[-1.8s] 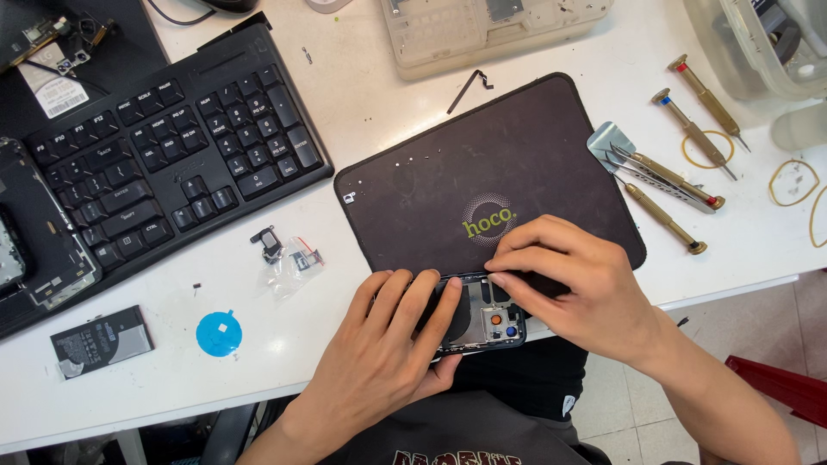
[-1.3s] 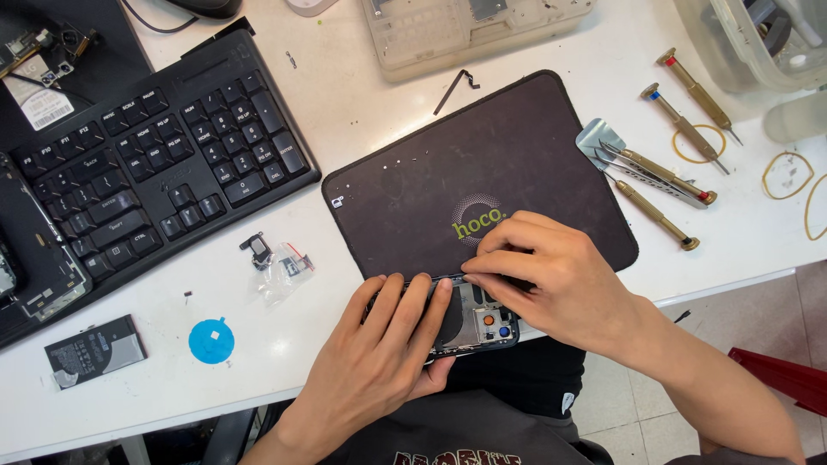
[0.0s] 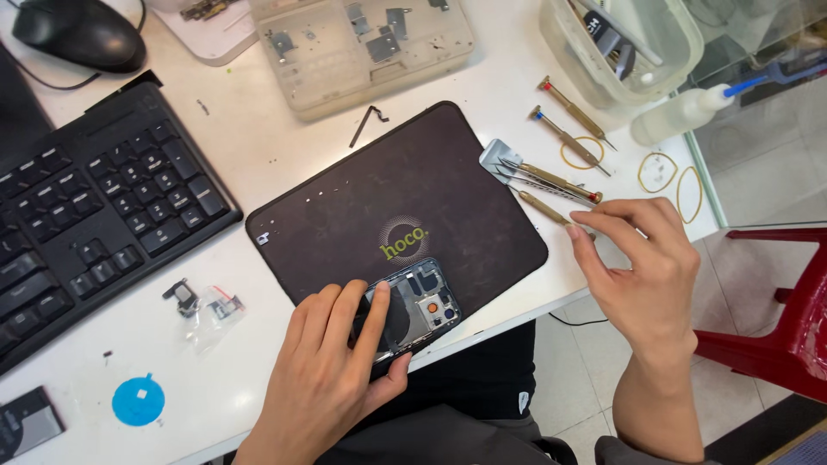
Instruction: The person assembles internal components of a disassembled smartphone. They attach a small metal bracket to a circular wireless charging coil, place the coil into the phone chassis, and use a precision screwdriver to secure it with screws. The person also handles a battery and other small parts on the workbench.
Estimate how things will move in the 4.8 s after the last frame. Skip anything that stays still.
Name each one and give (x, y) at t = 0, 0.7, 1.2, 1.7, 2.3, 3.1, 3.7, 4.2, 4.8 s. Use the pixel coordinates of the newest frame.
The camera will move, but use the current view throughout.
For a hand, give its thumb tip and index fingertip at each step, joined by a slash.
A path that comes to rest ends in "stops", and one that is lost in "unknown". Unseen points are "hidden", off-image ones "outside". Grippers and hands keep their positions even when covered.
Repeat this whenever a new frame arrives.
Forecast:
brass precision screwdriver with black collar: (553, 214) (540, 249) (527, 239) (411, 188) (411, 173) (452, 271) (452, 272) (449, 272) (506, 297)
left hand: (397, 358)/(375, 292) (421, 345)/(389, 278) (417, 344)/(384, 278) (424, 352)/(383, 284) (416, 338)/(384, 283) (400, 318)/(388, 277) (397, 318)/(389, 276) (398, 317)/(390, 276) (421, 352)/(387, 280)
right hand: (577, 230)/(581, 219) (544, 254)/(566, 248) (542, 236)/(568, 215) (404, 194)/(419, 169) (404, 180)/(416, 150) (448, 281)/(462, 224) (447, 283)/(459, 226) (445, 282)/(456, 226) (493, 291)/(537, 290)

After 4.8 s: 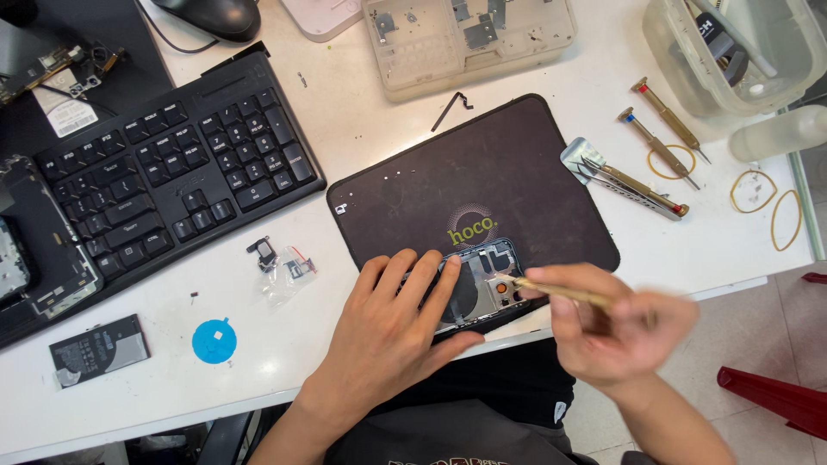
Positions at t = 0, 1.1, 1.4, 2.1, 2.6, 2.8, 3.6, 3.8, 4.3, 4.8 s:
brass precision screwdriver with black collar: (578, 296) (511, 295) (509, 297) (509, 301) (518, 302) (619, 291) (538, 259) (537, 260) stops
left hand: (474, 340)/(449, 263) (474, 334)/(446, 262) (477, 332)/(451, 259) (473, 328)/(458, 250) (474, 331)/(458, 251) (471, 330)/(459, 246) (471, 298)/(460, 290) stops
right hand: (558, 289)/(611, 293) (512, 303)/(525, 309) (505, 299)/(514, 301) (494, 310)/(506, 298) (513, 313)/(525, 300) (640, 287)/(655, 267) (532, 256)/(557, 212) (528, 259)/(555, 212) (527, 258)/(555, 214) (527, 264)/(554, 220)

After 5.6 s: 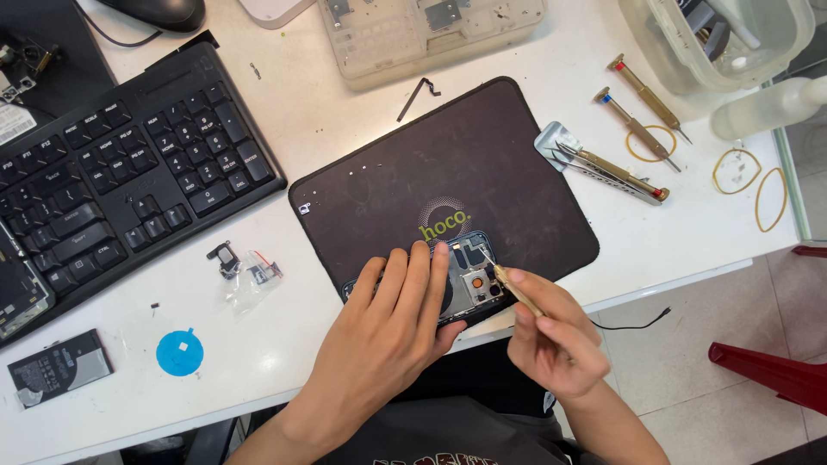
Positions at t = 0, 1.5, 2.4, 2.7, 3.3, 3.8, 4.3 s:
brass precision screwdriver with black collar: (529, 304) (494, 307) (489, 298) stops
left hand: (460, 325)/(434, 247) (462, 321)/(438, 245) (462, 325)/(442, 246) (461, 324)/(441, 247) (460, 327)/(444, 248) stops
right hand: (516, 304)/(552, 311) (476, 311)/(482, 302) (480, 309)/(486, 300) (477, 308)/(481, 302) (481, 308)/(482, 298) stops

